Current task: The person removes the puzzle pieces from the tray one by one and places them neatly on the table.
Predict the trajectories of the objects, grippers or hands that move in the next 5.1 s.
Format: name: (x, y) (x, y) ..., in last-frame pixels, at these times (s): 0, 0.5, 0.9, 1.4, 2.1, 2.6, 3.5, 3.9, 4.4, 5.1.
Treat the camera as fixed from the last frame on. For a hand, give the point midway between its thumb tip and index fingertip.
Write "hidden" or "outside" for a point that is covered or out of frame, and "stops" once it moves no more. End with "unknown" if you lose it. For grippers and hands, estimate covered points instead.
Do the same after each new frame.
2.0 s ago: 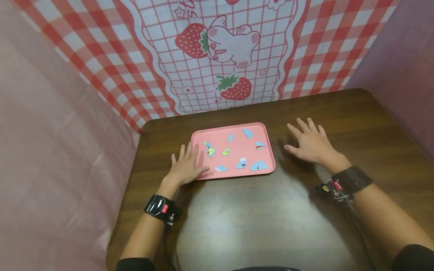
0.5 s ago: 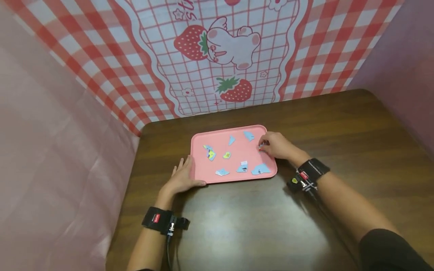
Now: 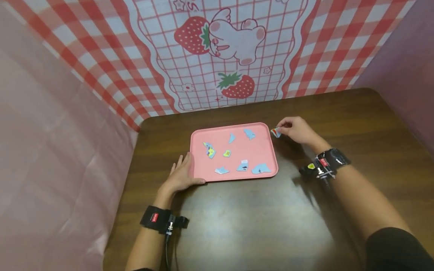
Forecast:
small blue puzzle piece with red stripe: (275, 133) (283, 125) (284, 126) (283, 131) stops
large blue puzzle piece with dark mark: (261, 169) (261, 169) (261, 169) (261, 169) (261, 169) (261, 169) (259, 169) (259, 168) (260, 167) (262, 161)
right hand: (281, 129) (290, 122) (290, 124) (288, 128) (283, 131) (264, 164) (263, 169) (263, 166) (263, 165) (261, 156)

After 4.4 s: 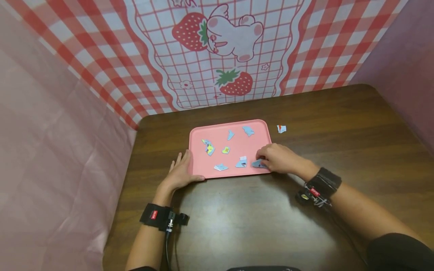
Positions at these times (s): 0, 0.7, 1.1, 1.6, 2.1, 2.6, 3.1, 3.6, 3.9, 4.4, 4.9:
large blue puzzle piece with dark mark: (259, 163) (260, 157) (261, 155) (265, 149) (270, 143) (279, 137) (290, 129) (295, 127) stops
right hand: (262, 161) (260, 152) (262, 150) (266, 143) (273, 137) (282, 131) (294, 124) (300, 122) (302, 121) (302, 123) (294, 120)

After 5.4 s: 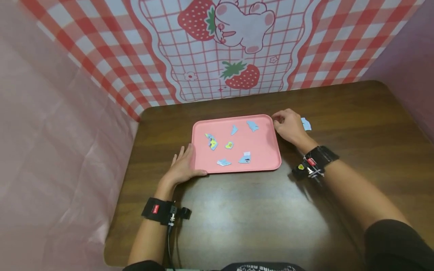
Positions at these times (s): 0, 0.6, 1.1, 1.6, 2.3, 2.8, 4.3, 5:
plain light blue puzzle piece: (253, 126) (253, 126) (252, 125) (252, 126) (254, 127) (272, 120) (322, 125) (322, 126)
right hand: (277, 119) (262, 122) (257, 123) (256, 126) (259, 124) (277, 117) (326, 123) (327, 124)

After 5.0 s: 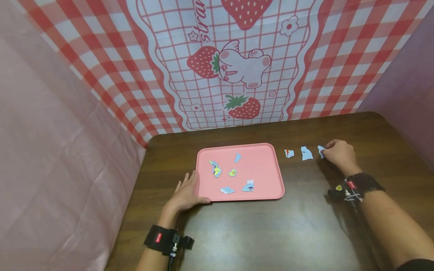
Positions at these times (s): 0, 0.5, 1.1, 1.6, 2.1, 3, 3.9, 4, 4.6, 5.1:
large blue and yellow puzzle piece: (216, 169) (216, 169) (216, 169) (216, 169) (216, 169) (213, 167) (213, 169) (214, 168) (228, 165) (249, 156)
right hand: (327, 150) (324, 146) (291, 145) (268, 148) (248, 153) (221, 170) (219, 165) (220, 164) (233, 161) (255, 151)

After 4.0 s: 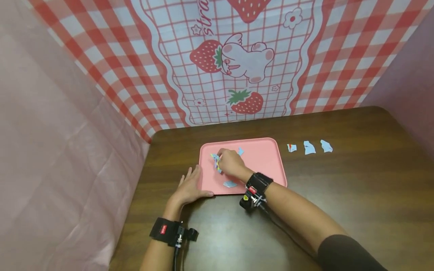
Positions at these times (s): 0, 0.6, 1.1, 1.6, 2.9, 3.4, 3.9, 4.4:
large blue and yellow puzzle piece: (217, 163) (230, 159) (252, 150) (287, 144) (342, 141) stops
right hand: (223, 159) (236, 156) (258, 146) (294, 141) (350, 141) (351, 143) (339, 139) (297, 145)

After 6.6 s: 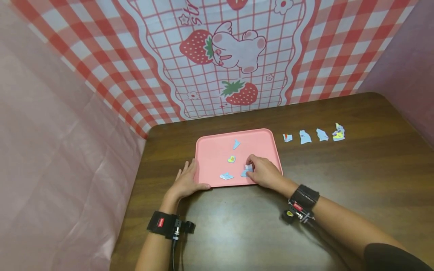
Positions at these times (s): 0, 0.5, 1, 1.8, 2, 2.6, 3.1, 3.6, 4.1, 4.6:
blue puzzle piece with white tab: (247, 171) (248, 171) (250, 167) (273, 159) (279, 156) (291, 158) (291, 160) (290, 156) (290, 155) hidden
right hand: (251, 169) (251, 168) (254, 163) (276, 154) (283, 151) (294, 153) (295, 155) (295, 151) (295, 149) (284, 150)

